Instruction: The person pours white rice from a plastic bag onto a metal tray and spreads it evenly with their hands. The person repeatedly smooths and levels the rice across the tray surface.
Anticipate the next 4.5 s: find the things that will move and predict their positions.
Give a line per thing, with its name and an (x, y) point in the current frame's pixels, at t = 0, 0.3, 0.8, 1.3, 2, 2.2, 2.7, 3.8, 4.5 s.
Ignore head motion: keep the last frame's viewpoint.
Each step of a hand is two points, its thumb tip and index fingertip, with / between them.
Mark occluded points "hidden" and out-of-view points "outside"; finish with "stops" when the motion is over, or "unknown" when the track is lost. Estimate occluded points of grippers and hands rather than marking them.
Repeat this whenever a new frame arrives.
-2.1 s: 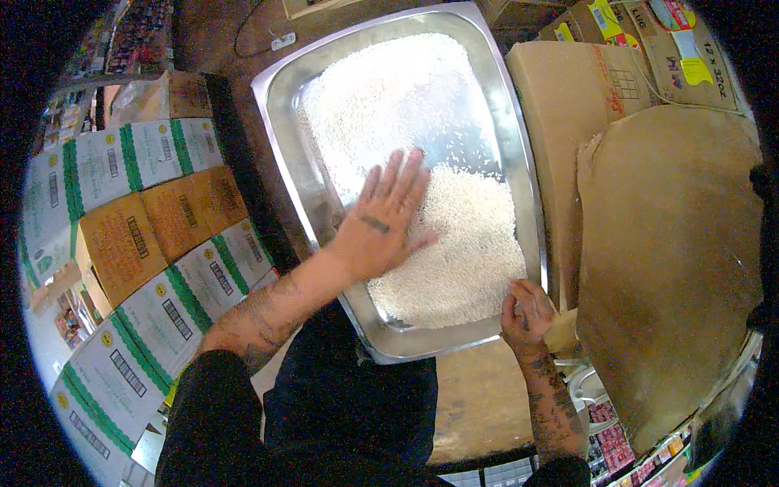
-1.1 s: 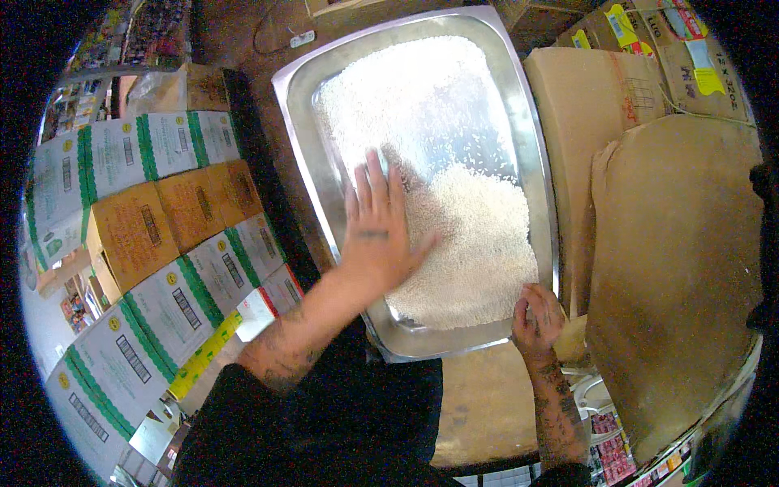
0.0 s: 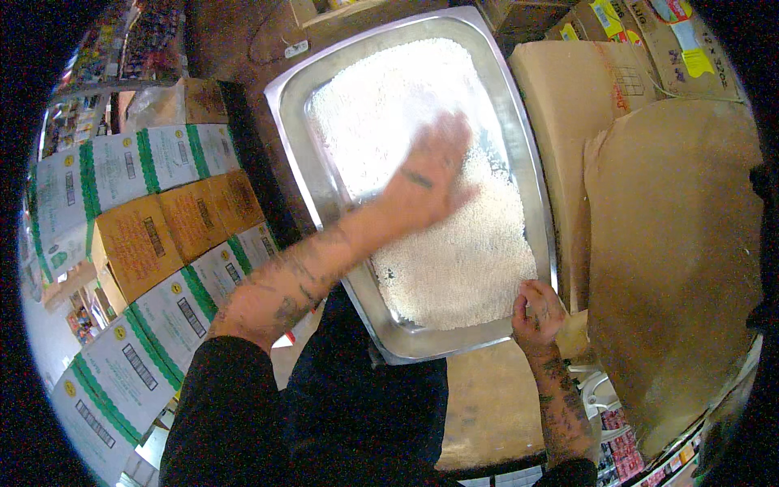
left hand: (474, 192)/(465, 129) (475, 147)/(452, 87) (424, 71)/(415, 39) (482, 280)/(483, 222) (442, 147)/(421, 91) (462, 186)/(455, 117) (487, 142)/(473, 84) (415, 110)/(371, 76) (427, 114)/(366, 86)

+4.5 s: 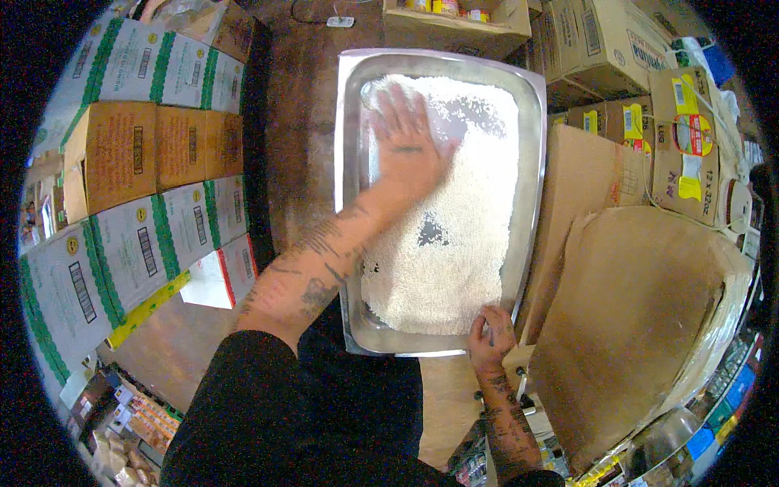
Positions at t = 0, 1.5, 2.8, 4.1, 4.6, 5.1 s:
left hand: (456, 142)/(417, 94) (472, 176)/(449, 123) (458, 240)/(425, 191) (471, 309)/(495, 272) (481, 181)/(485, 168) (445, 116)/(427, 101)

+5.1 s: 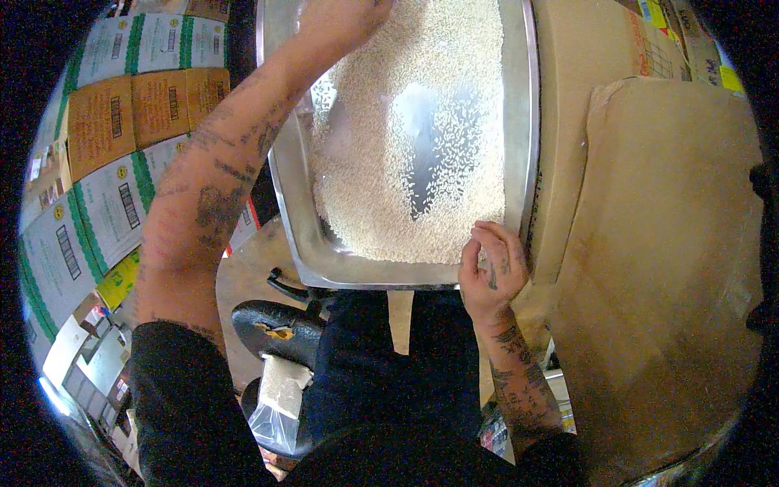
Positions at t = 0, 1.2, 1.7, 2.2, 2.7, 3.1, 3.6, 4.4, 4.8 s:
white rice: (408, 103) (411, 122) (409, 105) (409, 99) (408, 99) (408, 98) (407, 94) stops
left hand: outside (472, 165)/(479, 121) (451, 155)/(469, 143) (469, 256)/(486, 248) (457, 33)/outside (467, 196)/(468, 130) (455, 150)/(404, 92) (462, 90)/(461, 33) (399, 199)/(360, 130)
right hand: (473, 240)/(474, 228) (491, 238)/(490, 230) (494, 242)/(498, 233) (499, 250)/(495, 233) (499, 245)/(494, 236) (498, 245)/(492, 232) (499, 247)/(490, 234) (489, 247)/(482, 234) (488, 245)/(481, 233)

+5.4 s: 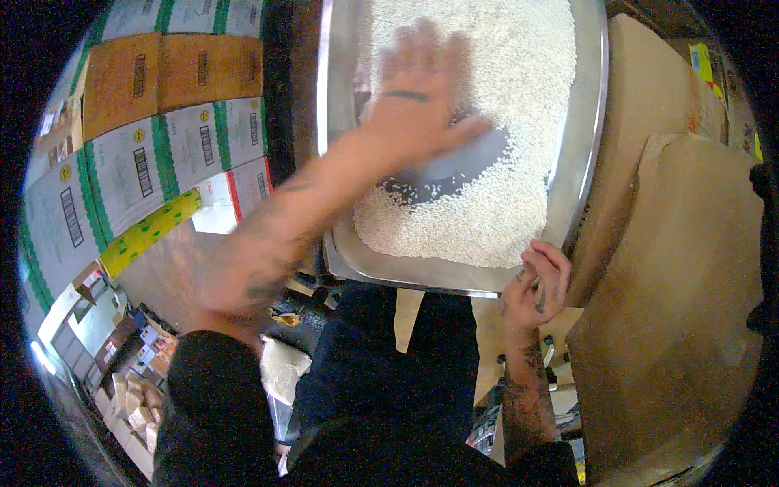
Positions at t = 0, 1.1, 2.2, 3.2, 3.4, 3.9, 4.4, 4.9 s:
white rice: (469, 116) (465, 103) (459, 85) (456, 95) (454, 92) (449, 72) (454, 75) (454, 85)
left hand: (486, 121)/(458, 37) (499, 97)/(500, 33) (508, 238)/(533, 178) (457, 258)/(500, 262) (470, 204)/(515, 205) (450, 244)/(496, 237) (429, 140)/(418, 74) (452, 274)/(437, 212)
right hand: (532, 263)/(528, 250) (527, 261)/(527, 250) (519, 257)/(520, 245) (529, 253)/(531, 241) (527, 248)/(531, 234) (536, 249)/(535, 235) stops

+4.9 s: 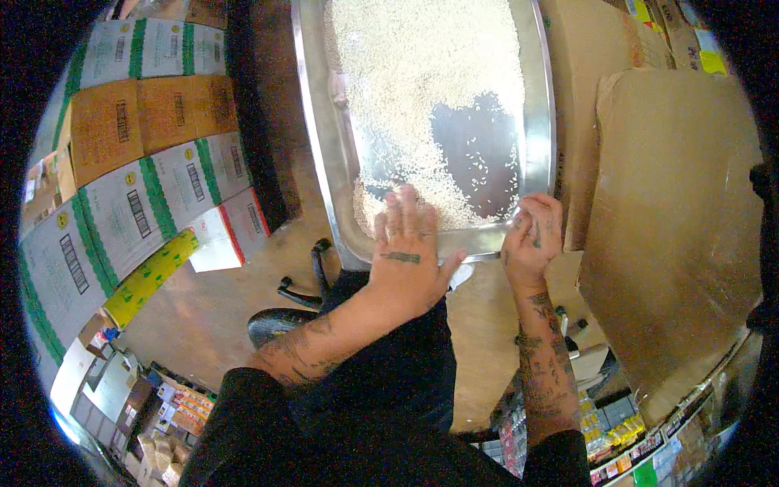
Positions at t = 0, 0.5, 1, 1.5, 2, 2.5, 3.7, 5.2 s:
white rice: (420, 79) (429, 92) (428, 91) (427, 100) (428, 100) (427, 79) (424, 87) (427, 108)
left hand: (455, 250)/(428, 196) (481, 242)/(452, 190) (498, 243)/(490, 215) (404, 205)/(391, 186) (455, 253)/(423, 212) (468, 189)/(468, 147) (355, 201)/(363, 154) (354, 186)/(374, 146)
right hand: (528, 214)/(521, 200) (528, 213)/(519, 202) (528, 204)/(527, 193) (529, 208)/(524, 194) (527, 209)/(520, 195) (516, 210)/(512, 196) (530, 156)/(525, 132) (523, 160)/(531, 137)

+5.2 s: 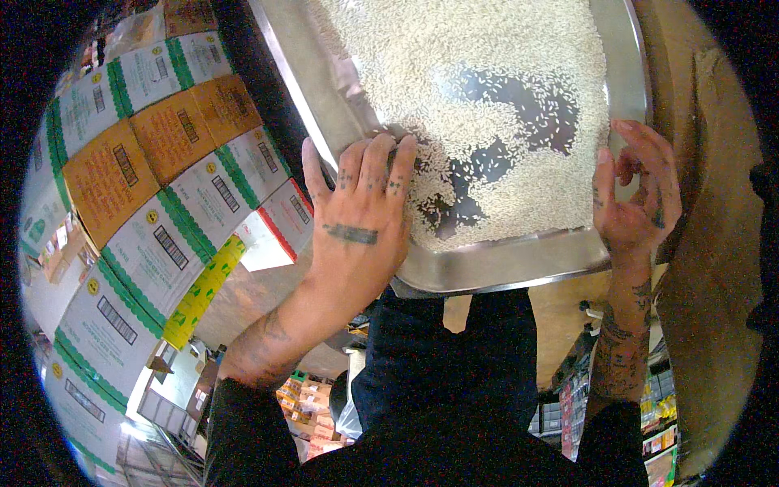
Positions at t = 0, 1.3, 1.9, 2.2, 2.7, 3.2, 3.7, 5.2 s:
white rice: (475, 85) (475, 84) (481, 84) (481, 84) (488, 103) (492, 113) (497, 122) (487, 90)
left hand: (395, 197)/(413, 144) (395, 191)/(403, 138) (252, 230)/(248, 209) (252, 248)/(244, 245) (533, 254)/(526, 188) (592, 271)/(587, 231) (499, 262)/(504, 222) (584, 228)/(596, 184)
right hand: (605, 151)/(617, 125) (605, 151)/(619, 124) (597, 142)/(610, 119) (603, 144)/(615, 119) (636, 142)/(637, 117) (654, 142)/(644, 114) (656, 145)/(641, 116) (720, 206)/(654, 116)

